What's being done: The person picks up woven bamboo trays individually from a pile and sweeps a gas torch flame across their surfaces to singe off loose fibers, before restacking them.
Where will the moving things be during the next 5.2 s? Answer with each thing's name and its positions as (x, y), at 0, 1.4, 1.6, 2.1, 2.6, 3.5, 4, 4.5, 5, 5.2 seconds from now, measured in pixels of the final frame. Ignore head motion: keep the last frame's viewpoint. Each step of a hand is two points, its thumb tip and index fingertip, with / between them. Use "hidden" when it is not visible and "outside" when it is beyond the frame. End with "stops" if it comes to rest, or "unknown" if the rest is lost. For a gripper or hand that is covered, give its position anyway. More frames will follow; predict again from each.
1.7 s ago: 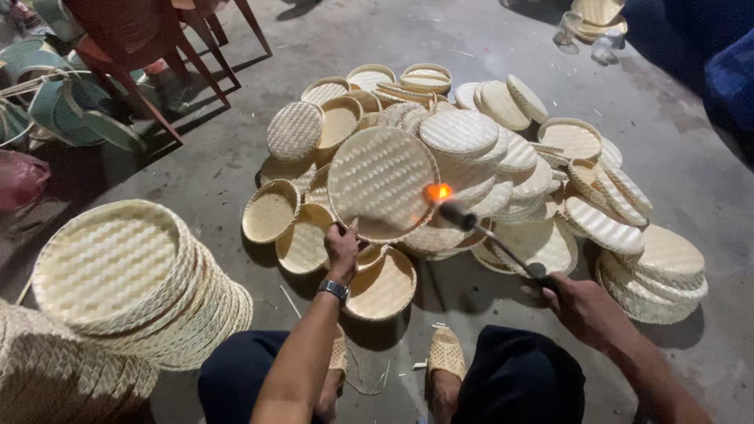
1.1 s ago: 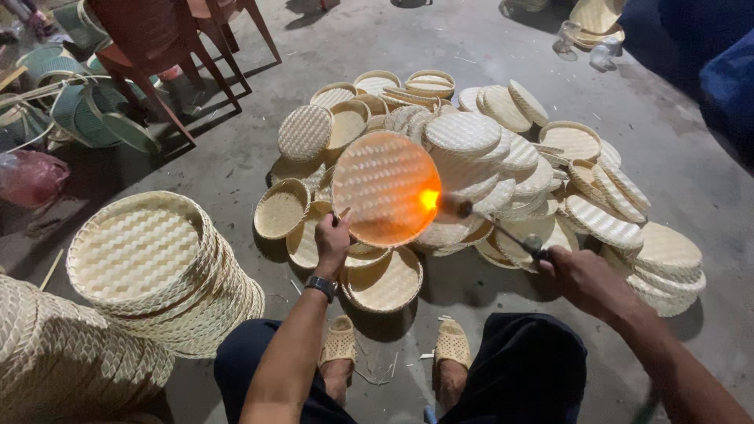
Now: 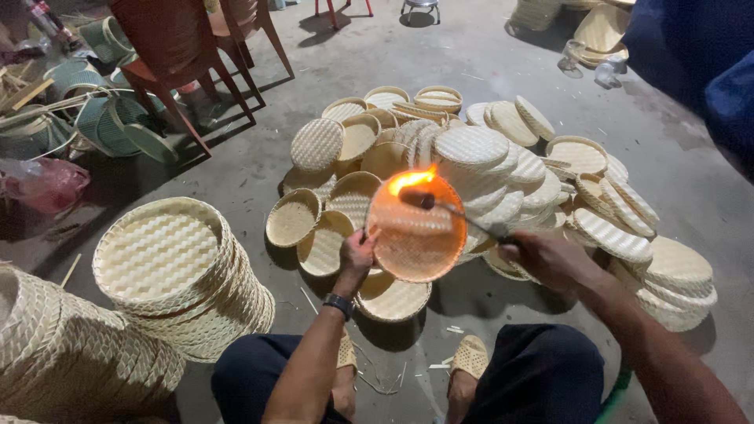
gas torch: (469, 219) (476, 236) (486, 194) (497, 164) (470, 179) (434, 265) (452, 251) (464, 236) (466, 220) (442, 213)
round woven bamboo tray: (416, 226) (391, 230) (403, 227) (436, 235) (468, 281) (347, 199) (342, 197) (353, 210) (364, 224) (380, 228)
left hand: (377, 234)/(377, 231) (338, 237)/(344, 234) (354, 252)/(359, 246) (403, 287)/(406, 277) (410, 233)/(406, 207) (303, 221)/(314, 221) (291, 223)/(293, 220) (293, 216)/(299, 214) (309, 213)/(311, 210) (326, 215)/(331, 211)
right hand: (508, 251)/(510, 253) (510, 268)/(509, 262) (513, 244)/(510, 231) (504, 222)/(510, 220) (500, 237)/(511, 229) (480, 291)/(474, 284) (492, 277)/(480, 268) (497, 264)/(495, 261) (500, 252)/(497, 247) (480, 247)/(474, 241)

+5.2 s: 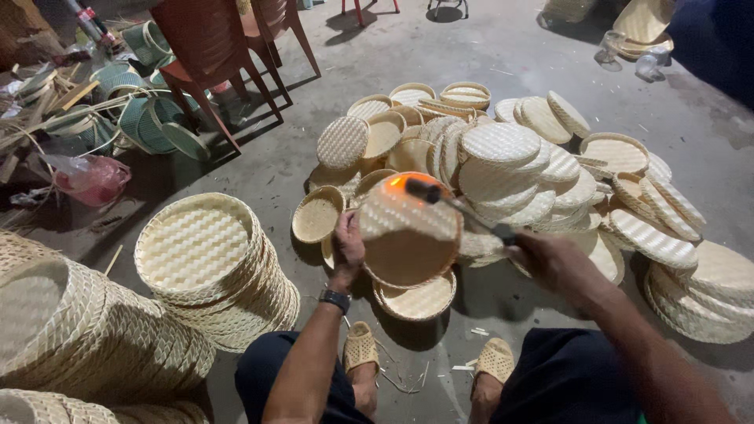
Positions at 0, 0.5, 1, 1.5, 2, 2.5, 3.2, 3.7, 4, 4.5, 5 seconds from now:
gas torch: (474, 217) (496, 219) (530, 206) (481, 187) (464, 190) (477, 226) (455, 223) (447, 228) (434, 250) (454, 253) (477, 232)
round woven bamboo tray: (408, 230) (410, 232) (402, 240) (454, 267) (469, 249) (412, 229) (389, 218) (387, 206) (376, 190) (337, 185) (339, 181)
left hand: (354, 216)/(358, 212) (358, 215)/(359, 211) (334, 232)/(343, 234) (391, 258)/(399, 257) (505, 289)/(493, 286) (392, 233)/(392, 213) (329, 229)/(343, 220) (340, 229)/(340, 217) (327, 224)/(328, 209) (294, 232)/(301, 216) (290, 224)/(292, 206)
right hand: (513, 253)/(506, 247) (542, 261)/(539, 254) (570, 260)/(565, 256) (502, 240)/(509, 235) (482, 239)/(503, 234) (525, 267)/(511, 257) (504, 263)/(499, 259) (487, 267)/(483, 260) (482, 286)/(474, 276) (501, 293)/(489, 278) (527, 276)/(522, 267)

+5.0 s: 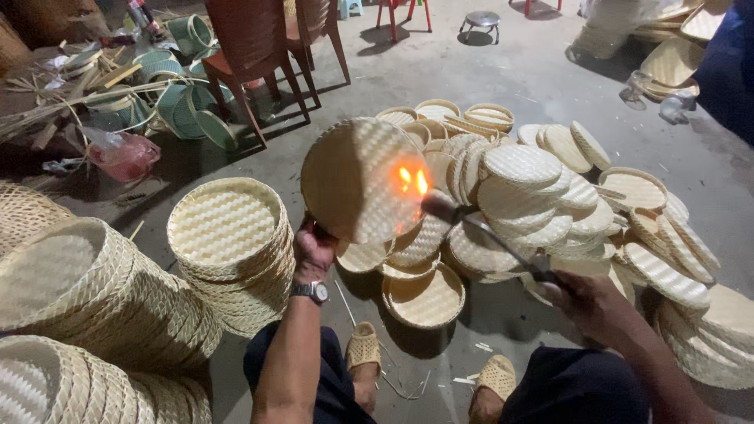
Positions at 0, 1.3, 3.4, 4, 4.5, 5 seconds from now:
gas torch: (500, 243) (492, 224) hidden hidden (583, 174) (588, 187)
round woven bamboo tray: (364, 180) (412, 215) (216, 205) stops
round woven bamboo tray: (363, 253) (363, 253) (363, 253) (363, 253) (366, 238) (367, 243)
left hand: (314, 214)/(318, 197) (362, 209)/(370, 206) (339, 285)/(341, 284) (310, 286)/(306, 271) (361, 252)/(353, 252) (372, 264)/(364, 261)
right hand: (546, 291)/(542, 282) (534, 271)/(528, 262) unknown

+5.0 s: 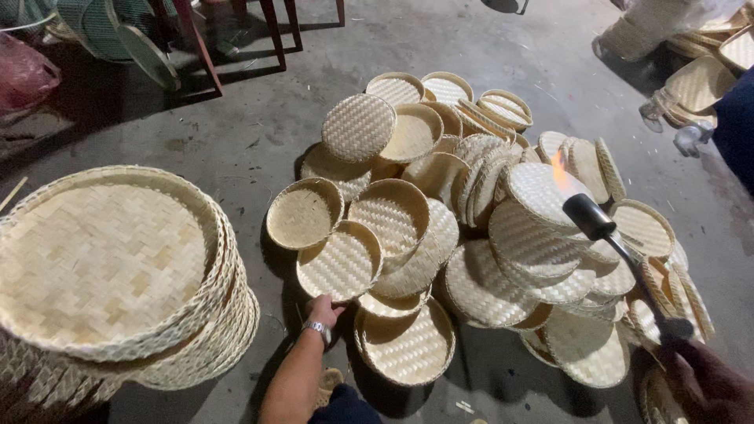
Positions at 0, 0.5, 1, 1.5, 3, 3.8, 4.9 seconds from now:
gas torch: (636, 273) (579, 277) (505, 311) (537, 315) (546, 263) (561, 274) (552, 281)
round woven bamboo tray: (339, 261) (360, 237) (361, 168) (384, 186) (426, 244) (425, 231) (441, 220)
left hand: (345, 300)/(335, 292) (337, 275)/(326, 268) (335, 237)/(318, 231) (345, 237)/(337, 233) (389, 250)/(383, 238) (385, 246)/(378, 232) (383, 254)/(383, 246)
right hand: (670, 346)/(671, 334) (605, 346)/(608, 328) (550, 369)/(545, 354) (575, 367)/(568, 352) (596, 329)/(583, 312) (602, 341)/(593, 326) (603, 353)/(597, 329)

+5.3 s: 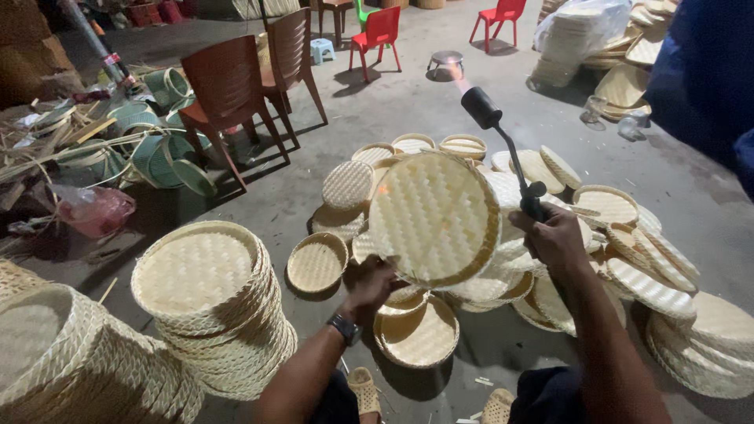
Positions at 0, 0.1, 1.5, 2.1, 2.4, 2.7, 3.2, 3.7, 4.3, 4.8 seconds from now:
gas torch: (514, 155) (514, 151) (447, 269) (460, 256) (471, 241) (476, 246) (477, 243) (488, 265) (511, 239) (506, 252)
round woven bamboo tray: (434, 218) (443, 221) (355, 213) (355, 215) (363, 225) (371, 234) (375, 235) (372, 234) (381, 289) (392, 304)
left hand: (407, 274)/(407, 264) (416, 285)/(413, 272) (314, 232)/(318, 228) (305, 231)/(307, 231) (310, 230)/(311, 233) (316, 232)/(317, 229) (324, 231)/(323, 226) (318, 229)/(316, 226) (378, 257)/(382, 250) (384, 260)/(380, 248)
right hand: (515, 217)/(520, 222) (514, 215)/(518, 219) (486, 299)/(483, 296) (496, 284)/(492, 279) (508, 274)/(504, 273) (512, 276)/(507, 276) (515, 276)/(507, 275) (522, 288)/(519, 294) (552, 277)/(542, 273) (521, 283)/(523, 294)

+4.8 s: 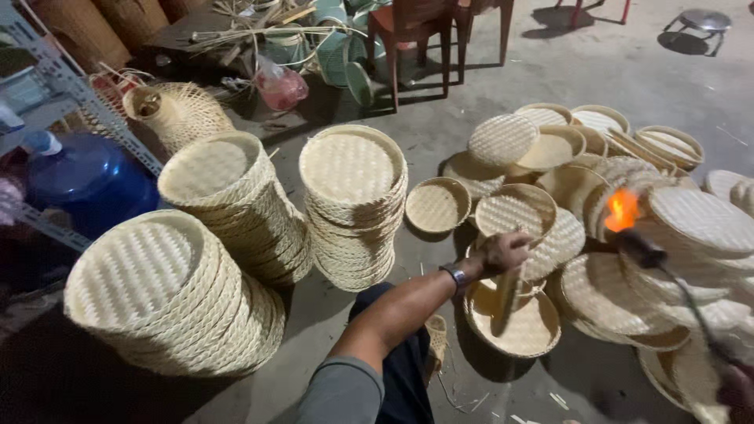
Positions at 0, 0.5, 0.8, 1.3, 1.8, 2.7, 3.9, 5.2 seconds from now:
gas torch: (690, 304) (638, 294) (609, 292) (601, 292) (589, 275) (618, 258) (662, 286) (660, 258)
round woven bamboo tray: (509, 289) (524, 265) (525, 239) (522, 229) (522, 219) (522, 204) (507, 176) (536, 208)
left hand: (523, 241)/(524, 226) (504, 225)/(515, 220) (495, 214)/(507, 212) (482, 203)/(493, 198) (479, 197)/(490, 192) (469, 192)/(481, 182) (440, 174)/(451, 160) (478, 193)/(493, 186)
right hand: (692, 350)/(683, 361) (675, 350)/(665, 353) (655, 351)/(644, 340) (651, 343)/(646, 336) (640, 327)/(631, 312) (671, 323)/(659, 308) (717, 350)/(700, 339) (715, 326)/(704, 312)

